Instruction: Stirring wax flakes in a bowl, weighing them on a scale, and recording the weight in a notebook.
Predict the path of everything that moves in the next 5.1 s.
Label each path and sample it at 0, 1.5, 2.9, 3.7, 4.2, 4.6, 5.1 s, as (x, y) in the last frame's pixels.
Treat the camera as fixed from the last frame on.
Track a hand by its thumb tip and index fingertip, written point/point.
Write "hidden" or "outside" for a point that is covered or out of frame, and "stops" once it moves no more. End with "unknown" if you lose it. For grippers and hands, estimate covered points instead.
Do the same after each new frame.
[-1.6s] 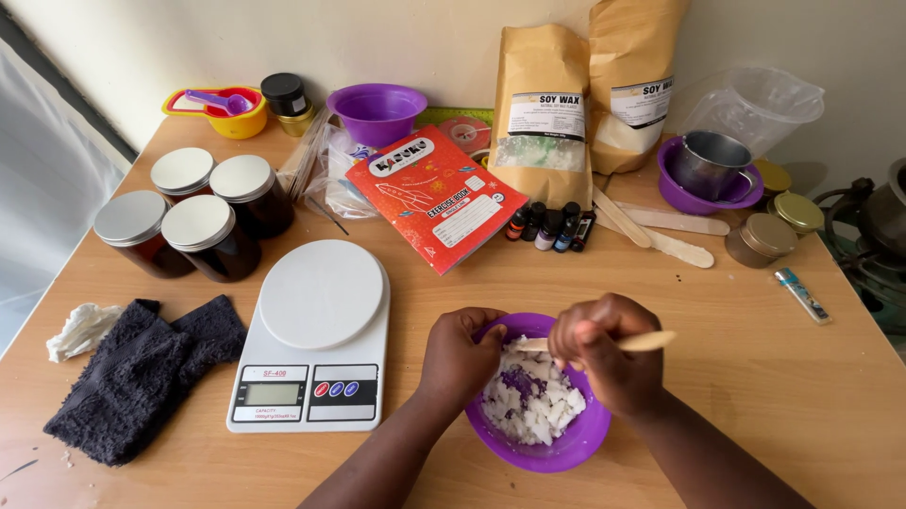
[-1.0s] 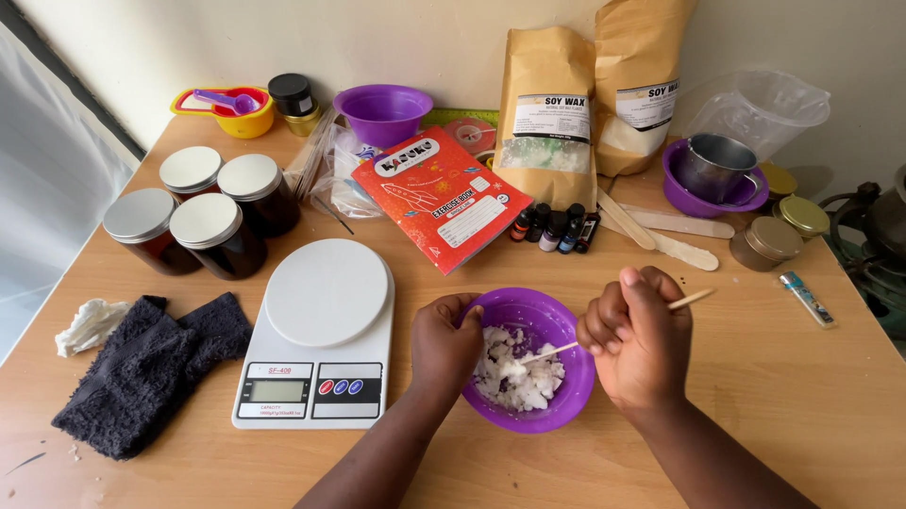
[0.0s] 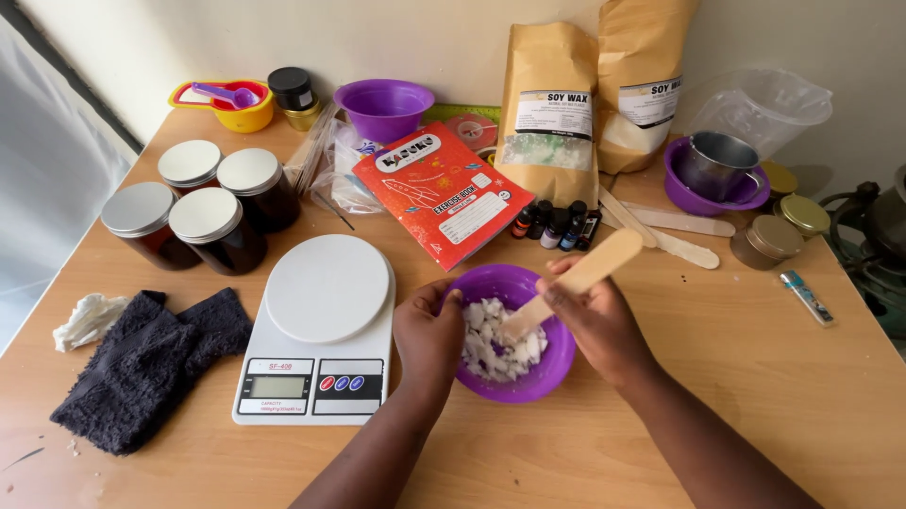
purple plastic bowl: (507, 334) (527, 313) stops
purple plastic bowl: (382, 107) (382, 107) (424, 100) (441, 118) (486, 321) (411, 330) (526, 290)
wooden stirring stick: (571, 286) (547, 259) stops
red exercise book: (442, 192) (250, 143) (419, 136) stops
white digital kitchen scale: (319, 331) (319, 331) (319, 331) (319, 331) (353, 346) (373, 410) (375, 392)
left hand: (458, 294)/(463, 283) (285, 232)/(254, 210) (414, 186)/(402, 203) (350, 220)/(334, 206) (375, 377)/(303, 304) (351, 336)/(351, 314) (248, 331)/(267, 313)
right hand: (544, 289)/(557, 273) (578, 186)/(588, 158) (460, 108)/(464, 107) (487, 128)/(489, 128) (541, 309)/(519, 290) (476, 327)/(459, 315) (583, 319)/(573, 301)

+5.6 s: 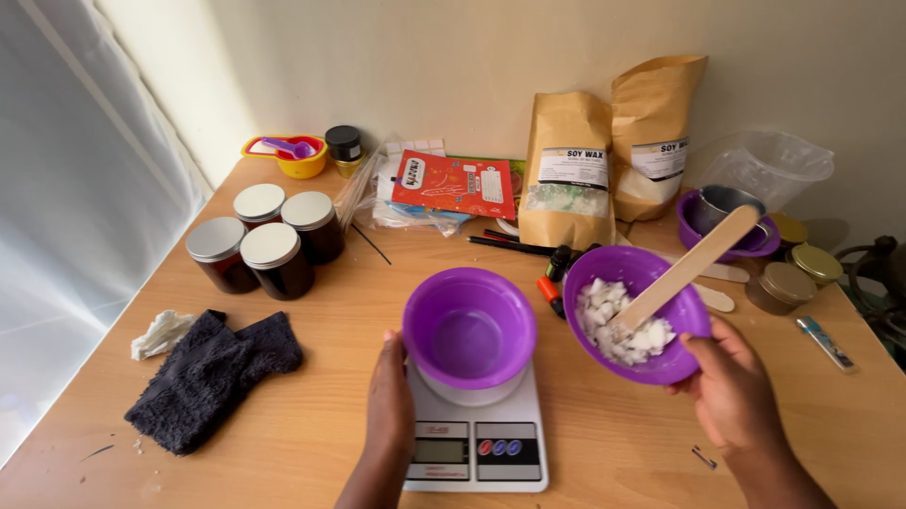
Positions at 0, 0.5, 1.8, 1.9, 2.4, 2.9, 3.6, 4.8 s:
purple plastic bowl: (637, 314) (686, 306) (648, 312) (651, 312) (651, 312) (651, 312) (651, 312) (639, 293)
white digital kitchen scale: (474, 402) (556, 392) stops
left hand: (386, 334)/(426, 327) (485, 406)/(460, 367) (514, 457)/(484, 406) (509, 456)/(467, 400) (551, 475)/(481, 400) (554, 476)/(481, 400) (493, 470)/(490, 406) (593, 273)/(588, 262)
right hand: (686, 340)/(679, 317) (741, 335)/(737, 321) (698, 324)/(710, 317) (714, 332)/(747, 313) (606, 467)/(595, 427) (637, 446)/(661, 397) (654, 434)/(667, 407) (699, 328)/(676, 316)

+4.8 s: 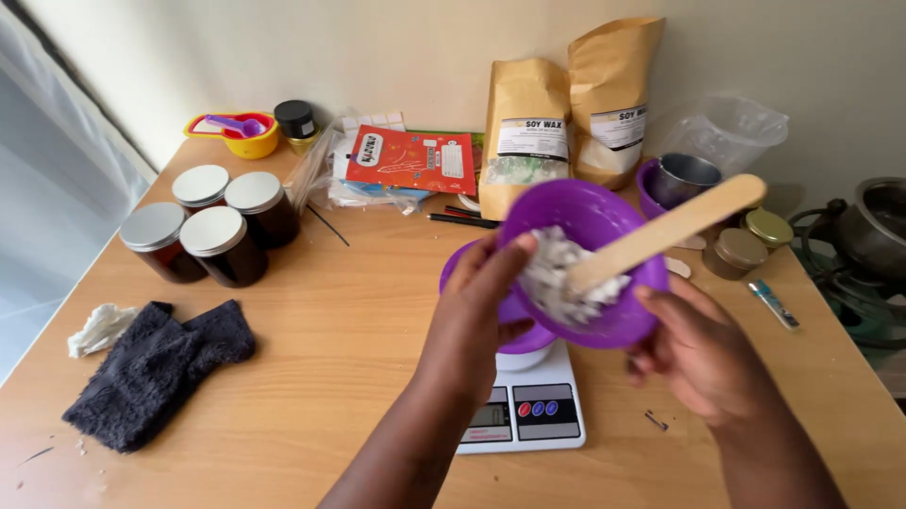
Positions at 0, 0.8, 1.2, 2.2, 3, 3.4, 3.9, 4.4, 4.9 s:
purple plastic bowl: (582, 263) (480, 213) (482, 224) (484, 224) (497, 232) (492, 227) stops
wooden stirring stick: (664, 233) (572, 187) (535, 211) (541, 222) (541, 218) (575, 220) (556, 206) (555, 211) (582, 206)
left hand: (524, 245)/(527, 233) (425, 206)/(421, 179) (425, 224)/(427, 196) (432, 228)/(434, 196) (448, 236)/(452, 203) (443, 235)/(445, 204) (439, 236)/(443, 206) stops
right hand: (639, 296)/(620, 285) (631, 168)/(588, 172) (583, 211)/(576, 202) (567, 229)/(564, 221) (564, 222)/(560, 216) (606, 213)/(603, 210) (587, 204)/(585, 206) (584, 209)/(584, 210) (631, 200)/(630, 201)

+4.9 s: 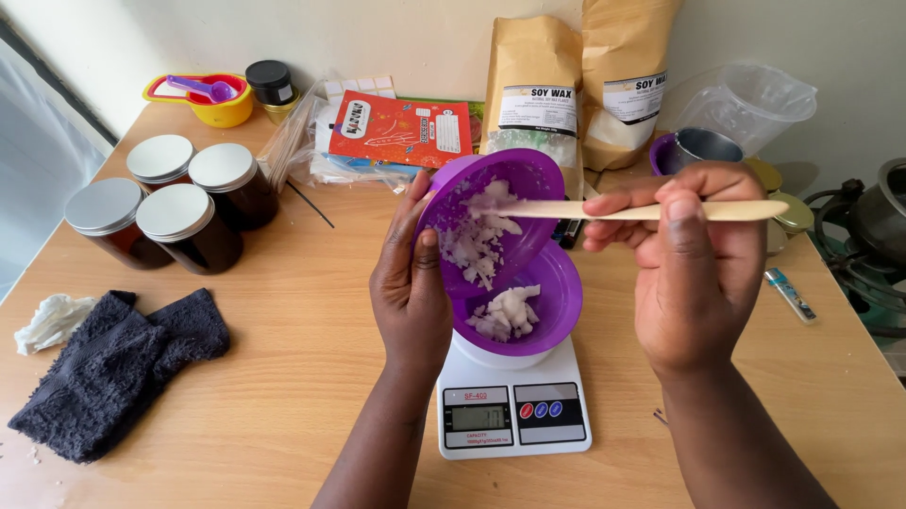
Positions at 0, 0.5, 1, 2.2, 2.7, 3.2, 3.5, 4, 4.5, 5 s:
purple plastic bowl: (491, 222) (486, 220) (490, 227) (506, 244) (500, 239) (500, 238) (511, 241) (514, 246) (527, 224) (505, 235)
wooden stirring stick: (630, 211) (621, 191) (580, 212) (561, 244) (632, 215) (591, 217) (577, 238) (557, 256) (526, 295) (594, 226)
left hand: (430, 234)/(432, 195) (418, 231)/(421, 197) (423, 235)/(428, 195) (434, 245)/(443, 213) (438, 244)/(446, 209) (430, 246)/(439, 215) (439, 250)/(458, 215) (448, 250)/(470, 223) (477, 266)/(501, 241) (442, 252)/(458, 220)
right hand: (683, 198)/(675, 198) (691, 190)/(655, 187) (626, 203)/(609, 209) (568, 239)/(568, 247) (679, 209)/(680, 210) (605, 201)/(611, 211) (594, 231)/(596, 234) (554, 253)/(562, 254) (494, 298)/(510, 296) (602, 221)/(605, 227)

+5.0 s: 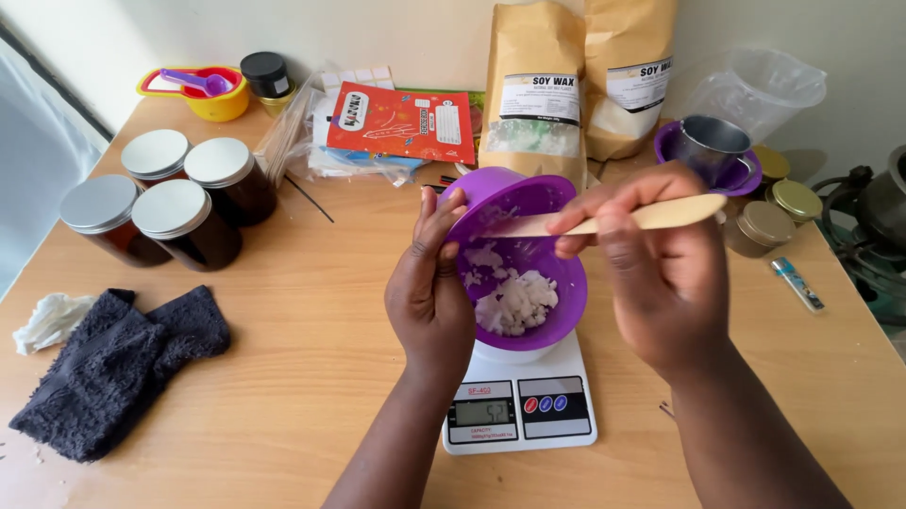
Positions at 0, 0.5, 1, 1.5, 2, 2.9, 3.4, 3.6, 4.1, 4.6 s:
wooden stirring stick: (600, 219) (643, 219) (619, 203) (617, 219) (667, 244) (623, 239) (643, 246) (619, 228) (661, 236) (669, 245)
left hand: (443, 247)/(458, 214) (427, 242)/(440, 209) (433, 251)/(453, 223) (447, 254)/(473, 234) (443, 254)/(461, 225) (426, 252)/(438, 218) (421, 247)/(430, 216) (416, 248)/(425, 215) (432, 251)/(445, 224) (424, 251)/(434, 218)
right hand: (609, 214)/(611, 220) (656, 207)/(657, 212) (639, 187)/(629, 193) (643, 194)/(635, 204) (691, 237)/(671, 232) (640, 232)/(637, 236) (667, 241)/(658, 236) (635, 213)/(637, 222) (680, 228)/(673, 226) (705, 246)/(695, 241)

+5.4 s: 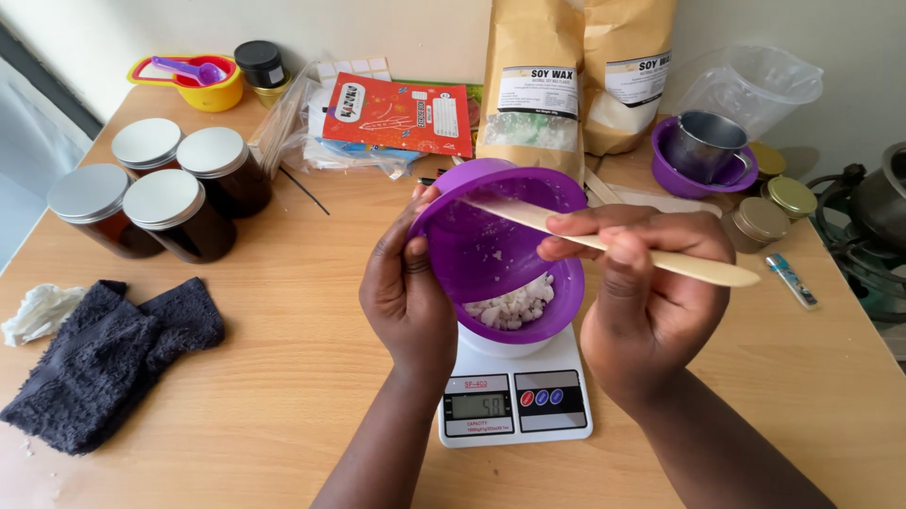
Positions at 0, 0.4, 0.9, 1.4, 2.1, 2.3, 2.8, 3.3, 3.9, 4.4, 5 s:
purple plastic bowl: (497, 230) (505, 229) (507, 228) (498, 216) (418, 199) (375, 194) (343, 204) (351, 222) (441, 196) (510, 238) (538, 241)
wooden stirring stick: (606, 240) (657, 255) (651, 253) (617, 216) (692, 215) (657, 239) (661, 246) (654, 252) (618, 240) (596, 260) (613, 274)
left hand: (416, 237)/(423, 209) (426, 242)/(436, 211) (429, 244)/(439, 211) (423, 259)/(438, 234) (346, 230)/(336, 198) (304, 229)/(290, 198) (283, 233)/(258, 217) (290, 240)/(274, 222) (358, 223)/(347, 184) (425, 221)/(428, 197) (446, 229)/(472, 204)
right hand: (631, 241)/(629, 243) (675, 263)/(676, 245) (662, 253)/(671, 244) (626, 206)/(632, 210) (767, 202)/(721, 214) (757, 241)/(712, 242) (769, 229)/(715, 236) (752, 235)/(708, 242) (757, 272)/(707, 257) (640, 276)/(641, 248) (608, 284)/(612, 237)

